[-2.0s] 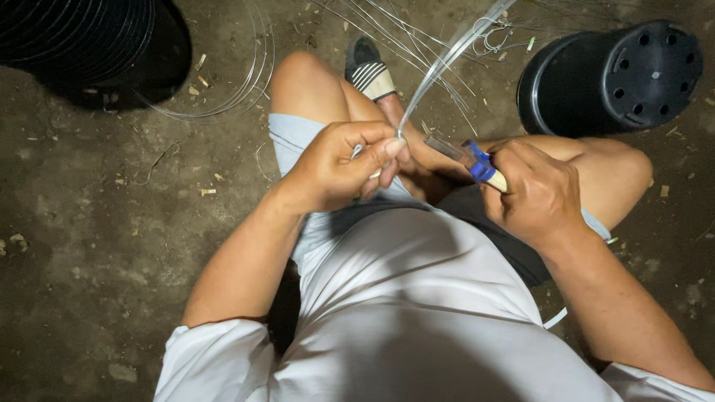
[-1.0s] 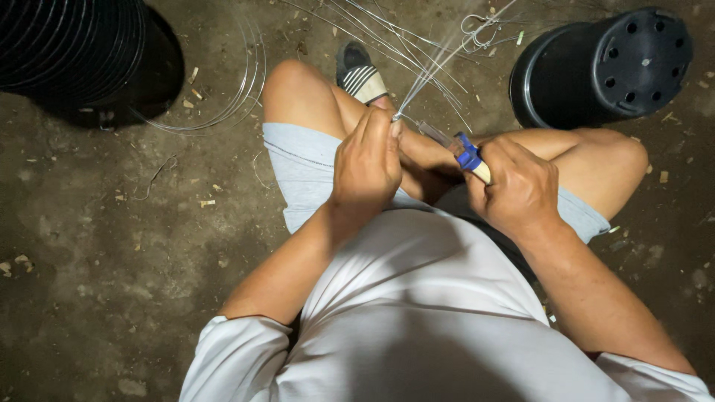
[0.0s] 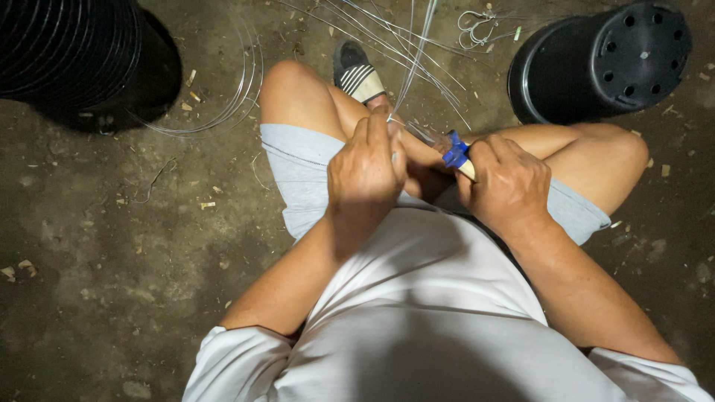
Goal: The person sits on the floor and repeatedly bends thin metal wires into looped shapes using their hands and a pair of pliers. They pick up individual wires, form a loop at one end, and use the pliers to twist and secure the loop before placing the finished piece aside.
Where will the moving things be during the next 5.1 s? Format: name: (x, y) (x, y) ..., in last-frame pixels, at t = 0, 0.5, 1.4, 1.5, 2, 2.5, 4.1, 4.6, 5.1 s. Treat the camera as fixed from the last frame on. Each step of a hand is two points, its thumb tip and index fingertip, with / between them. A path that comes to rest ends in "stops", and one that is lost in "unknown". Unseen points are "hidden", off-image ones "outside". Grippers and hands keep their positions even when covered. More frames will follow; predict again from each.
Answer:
blue and cream handled pliers: (455, 154) (471, 160) (464, 155) (467, 158) (474, 166) (466, 154) (475, 140) (470, 138) (462, 129)
multi-strand wire hanger with hook: (414, 65) (444, 85) (438, 75) (438, 76) (464, 89) (465, 84) (454, 47) outside (428, 14)
left hand: (399, 131)/(384, 105) (399, 144)/(406, 168) (406, 132)/(399, 126) (406, 131)/(400, 134) (403, 133)/(413, 163) (417, 152)/(401, 113) (420, 144)/(410, 141) (404, 117)/(408, 100) (398, 110)/(404, 88)
right hand: (461, 164)/(476, 159) (474, 166)/(488, 165) (467, 170)/(487, 166) (468, 170)/(487, 166) (474, 170)/(482, 170) (466, 167)/(482, 160) (477, 152)/(494, 152) (460, 139)/(474, 140) (448, 143)/(450, 127)

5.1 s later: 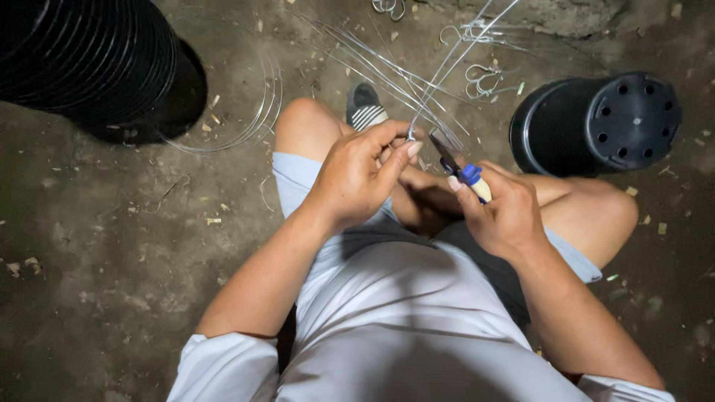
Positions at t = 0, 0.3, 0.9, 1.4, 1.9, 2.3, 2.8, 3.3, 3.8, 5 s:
blue and cream handled pliers: (467, 173) (467, 177) (472, 172) (469, 169) (467, 180) (461, 183) (468, 187) (477, 202) (478, 201) (466, 190)
multi-strand wire hanger with hook: (444, 73) (457, 92) (448, 108) (438, 104) (453, 107) (456, 109) (458, 109) (474, 123) (480, 118) (472, 115)
left hand: (410, 151)/(417, 132) (418, 159)/(418, 141) (416, 169)/(413, 159) (414, 165)/(404, 166) (410, 165)/(410, 146) (407, 165)/(408, 150) (414, 172)/(408, 165) (419, 187)/(419, 202) (419, 188)/(423, 201) (419, 178)/(410, 175)
right hand: (453, 184)/(456, 171) (458, 188)/(459, 173) (470, 187)/(489, 179) (466, 178)/(490, 175) (461, 195)/(466, 188) (456, 198)/(462, 189) (466, 198)/(477, 198) (473, 211)/(470, 201) (474, 212)/(472, 202) (455, 201)/(459, 187)

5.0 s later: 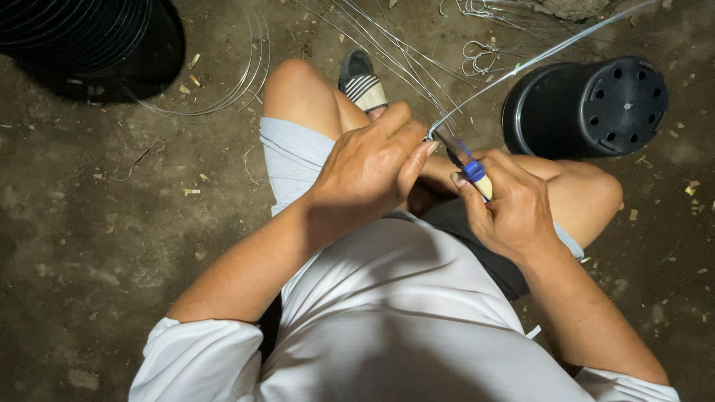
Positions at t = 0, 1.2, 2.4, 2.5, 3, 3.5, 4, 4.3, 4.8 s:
blue and cream handled pliers: (471, 169) (472, 172) (473, 170) (473, 165) (602, 111) (625, 106) (641, 117) stops
multi-strand wire hanger with hook: (492, 85) (480, 80) (482, 80) (484, 77) (460, 77) (480, 83) (538, 134) (559, 185) (571, 167)
left hand: (428, 151)/(419, 148) (441, 145)/(428, 139) (430, 117)/(441, 145) (428, 114)/(439, 143) (419, 112)/(429, 132) (426, 128)/(422, 127) (438, 161)/(431, 161) (430, 195)/(428, 200) (406, 182)/(399, 200)
right hand: (459, 179)/(464, 164) (461, 181)/(468, 174) (463, 180)/(468, 171) (464, 178)/(470, 167) (581, 124)/(594, 134) (607, 124)/(640, 122) (472, 179)/(476, 147) (459, 204)/(441, 175) (470, 185)/(466, 165)

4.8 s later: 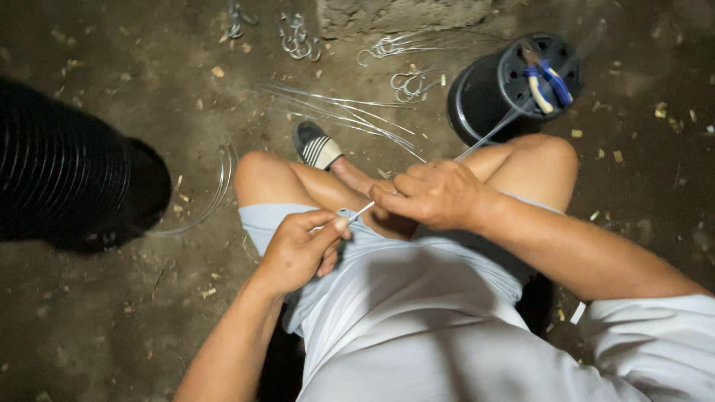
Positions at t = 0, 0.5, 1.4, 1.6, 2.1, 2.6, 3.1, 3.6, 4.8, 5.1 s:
multi-strand wire hanger with hook: (464, 156) (381, 176) (324, 224) (308, 234) (287, 228) (231, 184) (181, 135) (238, 29) hidden hidden
left hand: (341, 223)/(345, 240) (281, 243)/(285, 258) (186, 283)/(192, 299) (162, 287)/(170, 302) (142, 289)/(155, 301) (113, 279)/(137, 283) (208, 170)/(212, 159) (273, 73)/(265, 65) (270, 156)/(244, 134) (276, 158)/(256, 142)
right hand: (394, 204)/(380, 190) (451, 158)/(426, 144) (463, 185)/(439, 167) (453, 188)/(432, 175) (459, 177)/(430, 167) (459, 140)/(440, 98) (432, 181)/(433, 161) (430, 183)/(429, 167) (403, 149)/(406, 150) (405, 139)/(405, 137)

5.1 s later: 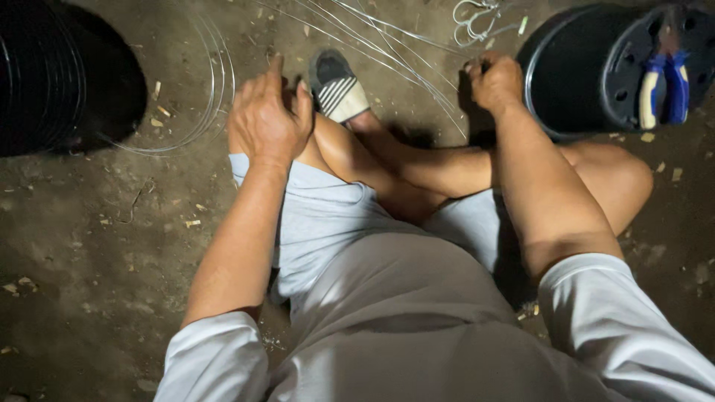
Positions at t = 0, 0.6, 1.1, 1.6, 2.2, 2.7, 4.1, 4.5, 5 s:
single wire hook: hidden hidden hidden hidden hidden (503, 96) (411, 111) (403, 121) (419, 132)
left hand: (302, 85)/(277, 56) (310, 91)/(294, 76) (328, 78)/(303, 60) (335, 99)/(318, 80) (521, 163)/(553, 151) (334, 207)/(351, 185) (263, 260)/(244, 241) (350, 214)/(328, 189) (404, 164)/(405, 150)
right hand: (471, 68)/(472, 65) (481, 10)/outside (357, 95)/(350, 80) (348, 119)/(342, 96) (383, 99)/(382, 84) (500, 41)/(506, 37) (410, 112)/(419, 104) (398, 128)/(401, 118) (432, 118)/(431, 115)

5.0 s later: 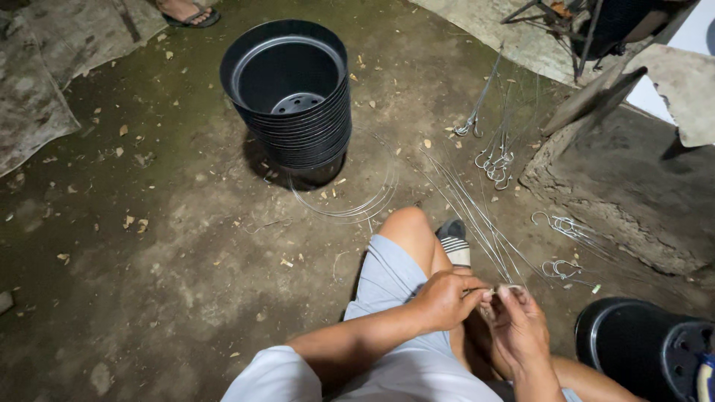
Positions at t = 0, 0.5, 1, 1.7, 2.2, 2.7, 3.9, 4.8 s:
single wire hook: (497, 289) (495, 294) (502, 301) (511, 288) (517, 289) (518, 289) (518, 296) (459, 230)
left hand: (485, 295)/(488, 289) (481, 302)/(480, 309) (483, 307)/(481, 304) (494, 295)/(490, 296) (498, 296)/(497, 298) (502, 297)/(498, 299) (503, 304)/(500, 309) (446, 238)/(452, 241)
right hand: (505, 293)/(504, 291) (498, 295)/(496, 294) (504, 299)/(498, 300) (520, 284)/(516, 291) (528, 286)/(523, 294) (532, 286)/(527, 296) (534, 287)/(526, 298) (532, 301)/(504, 303)

